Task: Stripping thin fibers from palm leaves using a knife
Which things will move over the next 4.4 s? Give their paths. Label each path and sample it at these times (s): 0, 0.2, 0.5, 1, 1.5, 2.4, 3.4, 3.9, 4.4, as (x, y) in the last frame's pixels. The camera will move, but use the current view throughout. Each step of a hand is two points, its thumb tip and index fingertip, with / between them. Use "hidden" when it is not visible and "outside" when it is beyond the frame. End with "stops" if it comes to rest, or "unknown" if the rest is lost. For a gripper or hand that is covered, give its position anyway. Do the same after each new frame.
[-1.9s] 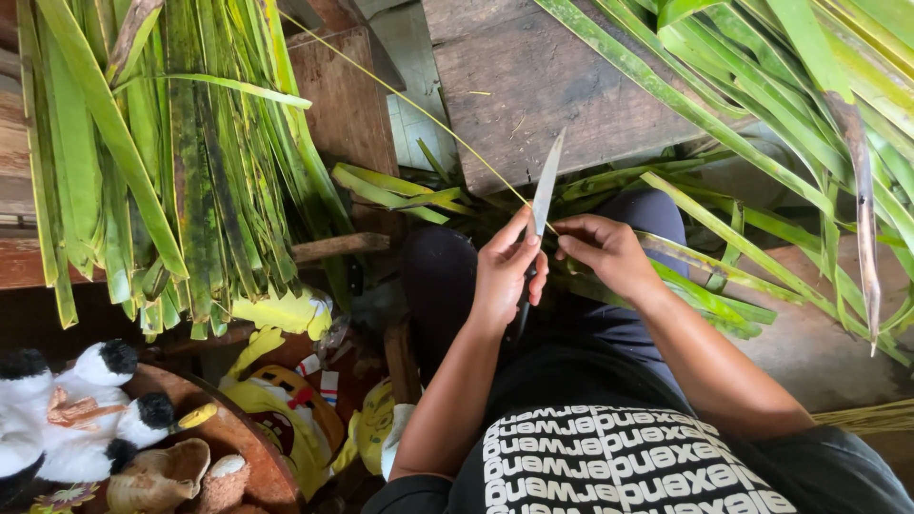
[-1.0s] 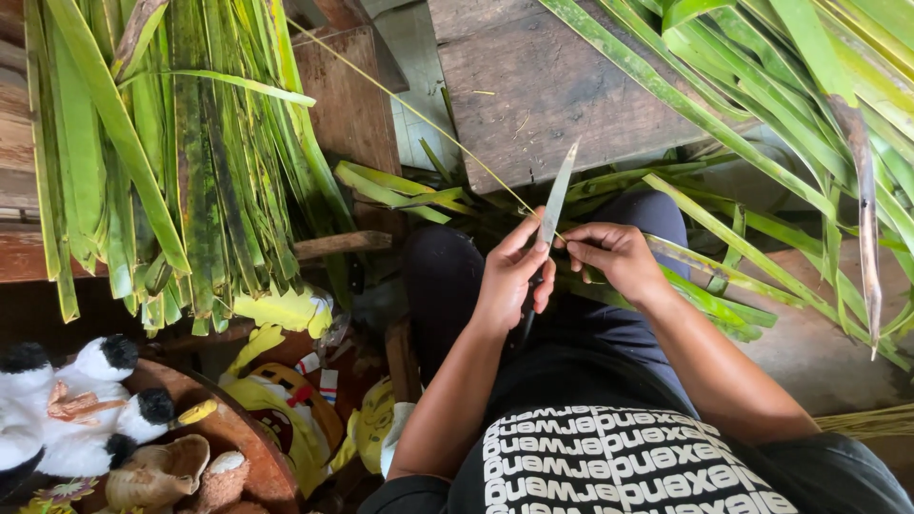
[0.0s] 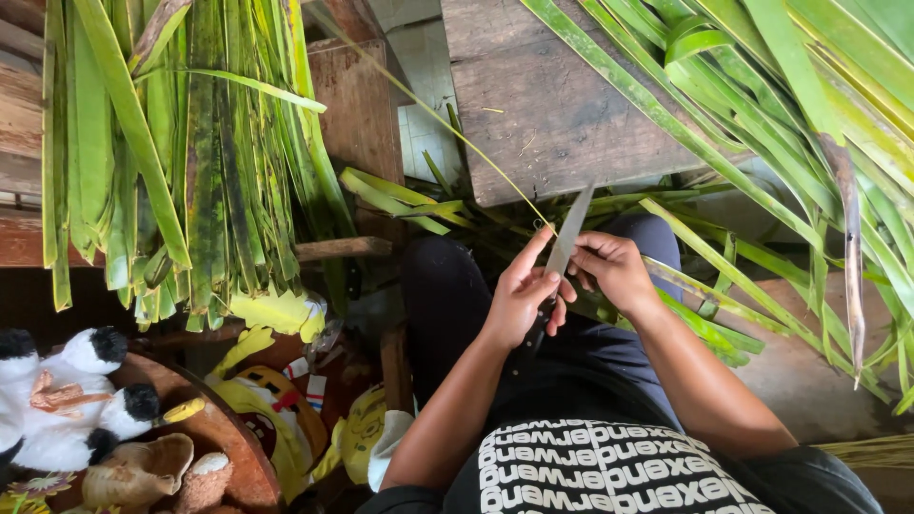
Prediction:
black-handled knife: (557, 267) (554, 267) (542, 247) (559, 260) (548, 247) (544, 245) (549, 252) (547, 254) (507, 238)
thin palm leaf midrib: (460, 136) (455, 138) (457, 150) (457, 132) (456, 144) (430, 143) (453, 153) (452, 149) (464, 172)
left hand: (559, 275)/(548, 226) (555, 273)/(551, 224) (542, 257)/(535, 212) (559, 271)/(552, 224) (549, 258)/(542, 215) (545, 256)/(535, 216) (552, 261)/(539, 217) (550, 261)/(542, 223) (511, 241)/(487, 202)

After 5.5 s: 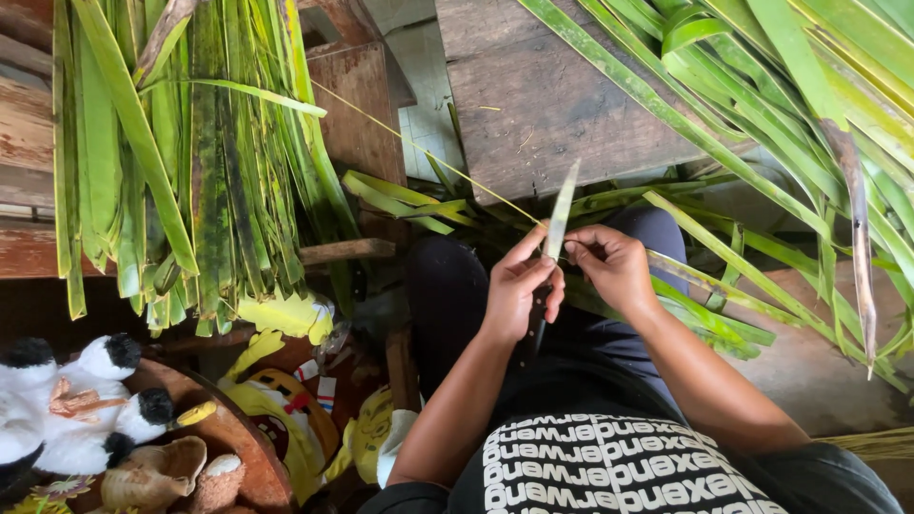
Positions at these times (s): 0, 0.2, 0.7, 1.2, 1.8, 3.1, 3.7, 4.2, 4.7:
black-handled knife: (551, 251) (514, 237) (539, 242) (550, 250) (542, 243) (556, 255) (538, 243) (515, 232) (543, 242)
thin palm leaf midrib: (457, 171) (461, 183) (451, 164) (459, 161) (461, 165) (463, 156) (465, 170) (466, 175) (460, 153)
left hand: (555, 262)/(548, 222) (519, 241)/(509, 206) (544, 254)/(529, 213) (553, 261)/(539, 215) (545, 256)/(534, 213) (558, 267)/(545, 222) (540, 255)/(528, 214) (518, 239)/(502, 202) (547, 256)/(530, 214)
right hand: (570, 245)/(567, 239) (571, 252)/(566, 247) (556, 238)/(556, 226) (564, 237)/(561, 235) (567, 242)/(563, 241) (566, 243)/(558, 238) (565, 245)/(559, 242) (564, 251)/(559, 253) (551, 235)/(548, 226)

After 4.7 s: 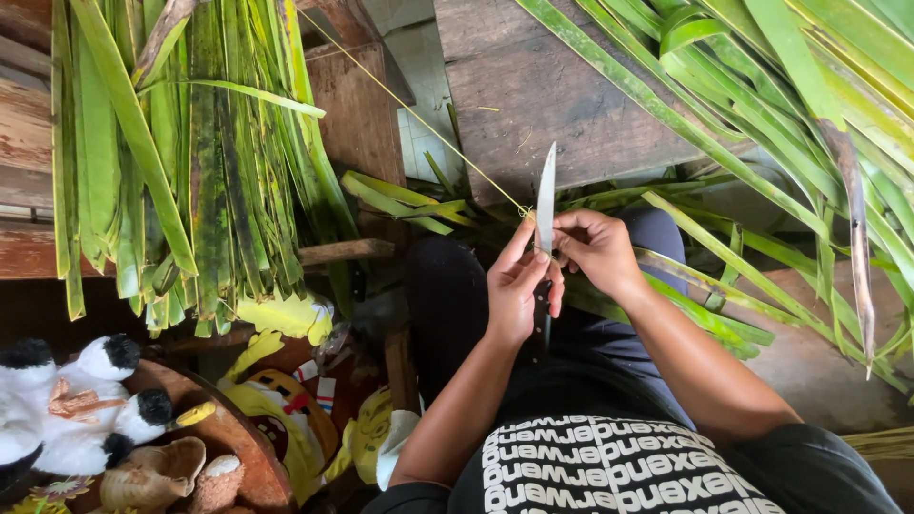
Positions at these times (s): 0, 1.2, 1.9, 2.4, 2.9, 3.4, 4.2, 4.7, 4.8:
black-handled knife: (543, 243) (539, 242) (551, 249) (544, 246) (515, 234) (499, 234) (532, 244) (561, 259) (552, 254)
thin palm leaf midrib: (460, 154) (457, 160) (464, 173) (464, 179) (469, 189) (474, 179) (476, 187) (476, 170) (480, 173)
left hand: (547, 257)/(530, 215) (542, 254)/(526, 213) (554, 262)/(540, 217) (546, 258)/(534, 217) (520, 240)/(504, 205) (505, 242)/(479, 207) (534, 255)/(510, 209) (562, 272)/(551, 226) (552, 265)/(541, 220)
right hand: (551, 236)/(548, 227) (552, 238)/(550, 233) (557, 236)/(554, 230) (558, 240)/(555, 235) (560, 248)/(558, 246) (561, 239)/(559, 237) (565, 247)/(569, 235) (575, 242)/(573, 239) (571, 243)/(568, 240)

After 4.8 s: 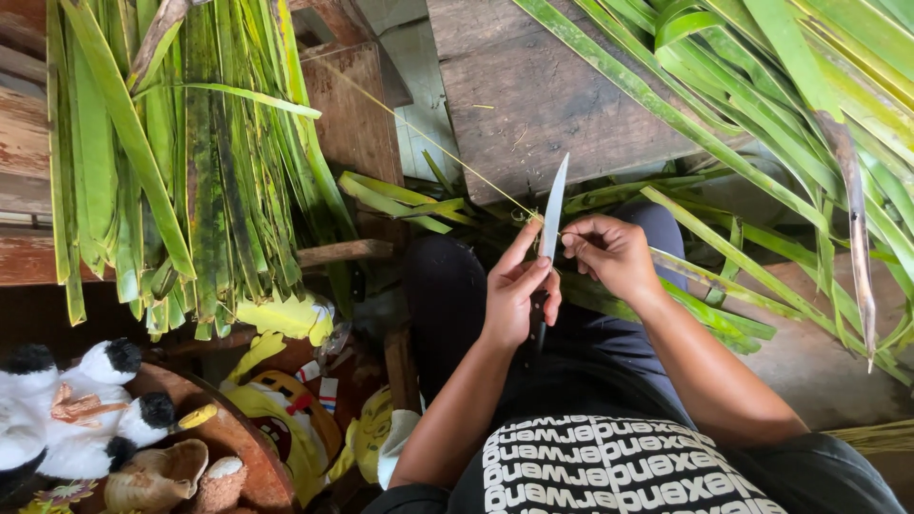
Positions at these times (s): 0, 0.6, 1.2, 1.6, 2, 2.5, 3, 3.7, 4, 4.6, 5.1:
black-handled knife: (547, 251) (533, 241) (519, 237) (552, 252) (535, 241) (521, 234) (522, 238) (528, 235) (517, 231) (506, 227) (503, 227)
thin palm leaf midrib: (474, 171) (484, 181) (483, 187) (477, 175) (474, 182) (477, 184) (483, 193) (493, 191) (496, 199) (521, 216) (523, 218)
left hand: (547, 262)/(536, 218) (535, 253)/(520, 210) (523, 245)/(506, 207) (554, 262)/(538, 216) (540, 252)/(525, 210) (525, 245)/(506, 203) (525, 246)/(506, 207) (532, 246)/(514, 204) (520, 242)/(502, 202) (510, 237)/(491, 198) (507, 236)/(486, 198)
right hand: (566, 240)/(564, 238) (566, 238)/(566, 238) (568, 254)/(566, 245) (557, 232)/(555, 225) (559, 238)/(557, 236) (560, 246)/(559, 244) (562, 252)/(561, 241) (552, 236)/(550, 232) (550, 236)/(549, 232) (545, 227)/(543, 224) (540, 225)/(537, 223)

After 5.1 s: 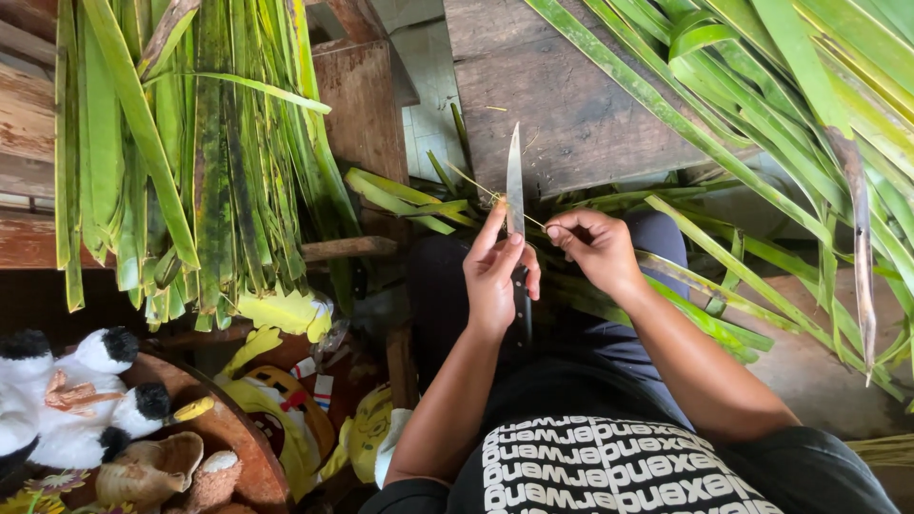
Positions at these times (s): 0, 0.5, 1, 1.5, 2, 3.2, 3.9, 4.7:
black-handled knife: (516, 228) (486, 224) (500, 241) (532, 253) (553, 253) (511, 235) (553, 255) (547, 252)
thin palm leaf midrib: (534, 221) (545, 223) (560, 214) (585, 208) (576, 222) (562, 232) stops
left hand: (519, 238)/(501, 199) (490, 228)/(466, 193) (507, 244)/(524, 241) (536, 259)/(525, 217) (556, 262)/(546, 209) (515, 239)/(492, 192) (556, 261)/(553, 213) (550, 259)/(543, 210)
right hand: (551, 229)/(549, 226) (561, 232)/(561, 228) (561, 220)/(564, 213) (572, 206)/(577, 201) (562, 220)/(565, 213) (565, 238)/(567, 233) (563, 231)/(562, 228) (564, 231)/(561, 231)

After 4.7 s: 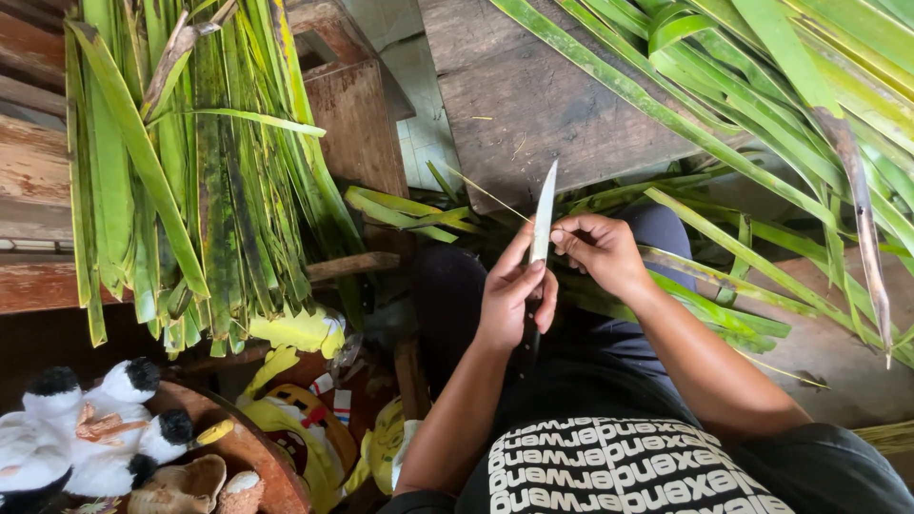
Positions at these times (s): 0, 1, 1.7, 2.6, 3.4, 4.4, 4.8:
black-handled knife: (538, 258) (498, 244) (551, 264) (510, 246) (515, 244) (535, 258) (541, 260)
thin palm leaf midrib: (560, 236) (549, 238) (496, 214) (489, 219) (487, 213) (440, 186) (453, 197)
left hand: (542, 266)/(531, 217) (502, 247)/(484, 204) (554, 271)/(545, 222) (514, 252)/(498, 212) (516, 248)/(505, 209) (540, 265)/(529, 219) (545, 266)/(536, 222)

